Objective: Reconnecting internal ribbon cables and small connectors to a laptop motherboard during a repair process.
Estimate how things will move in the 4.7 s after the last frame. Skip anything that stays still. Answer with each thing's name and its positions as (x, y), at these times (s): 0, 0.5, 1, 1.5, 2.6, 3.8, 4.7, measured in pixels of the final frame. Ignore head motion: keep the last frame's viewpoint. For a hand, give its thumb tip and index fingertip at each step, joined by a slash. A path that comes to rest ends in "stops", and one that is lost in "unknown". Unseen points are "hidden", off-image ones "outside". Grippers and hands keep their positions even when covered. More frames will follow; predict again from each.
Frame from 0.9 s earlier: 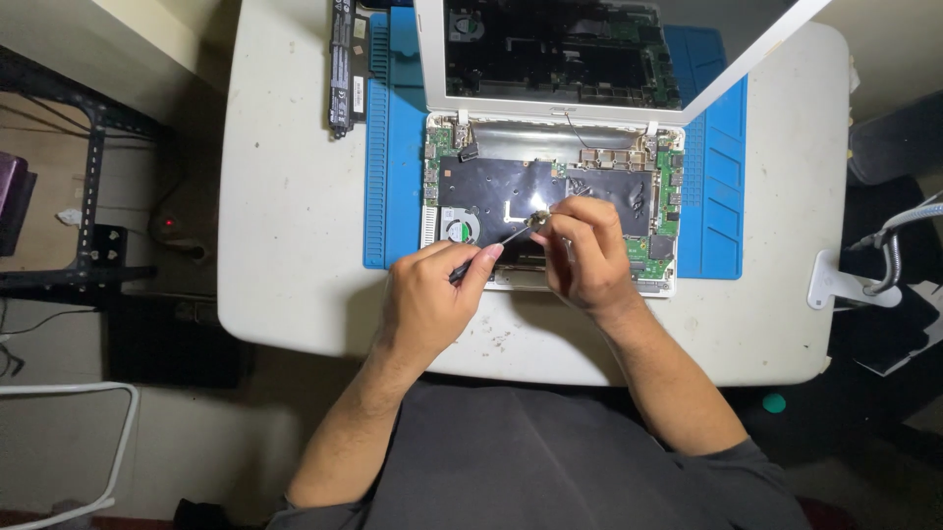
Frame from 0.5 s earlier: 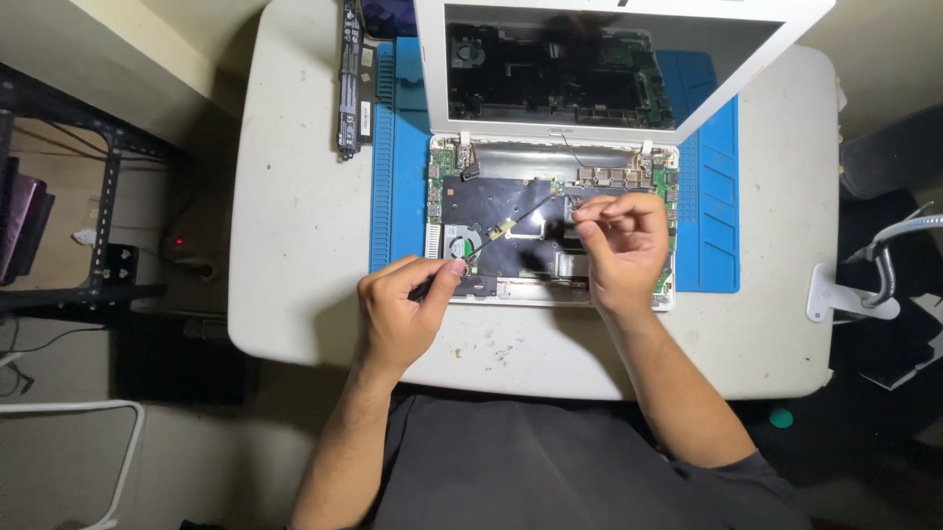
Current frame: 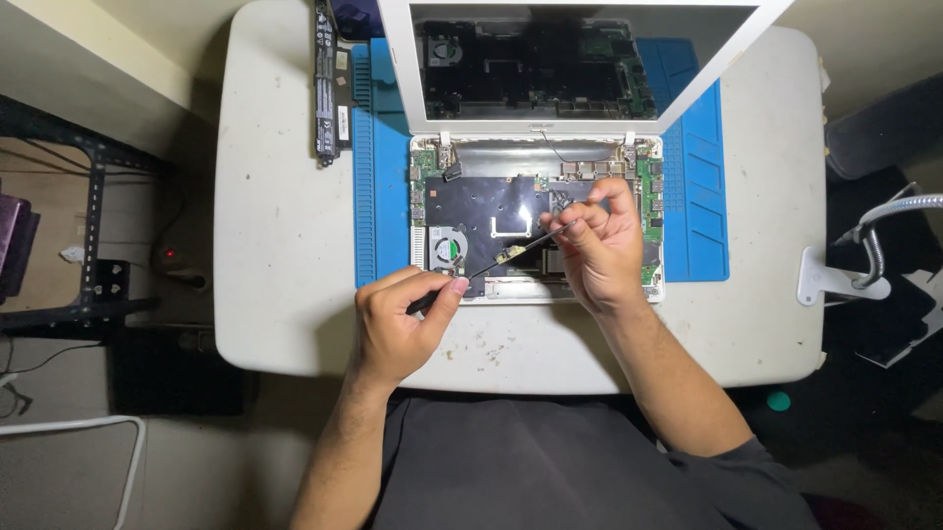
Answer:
black precision screwdriver with blue cap: (471, 277) (466, 277) (483, 262) (550, 169) (716, 91) (730, 106) (729, 110)
left hand: (458, 277)/(457, 297) (452, 278)/(452, 295) (470, 272)/(468, 270) (545, 159)/(535, 158) (746, 83)/(739, 79) (733, 102)/(776, 92) (735, 113)/(764, 96)
right hand: (573, 217)/(598, 197) (567, 221)/(597, 200) (540, 237)/(573, 189) (713, 198)/(701, 124) (652, 148)/(654, 145) (684, 130)/(676, 121) (694, 128)/(699, 95)

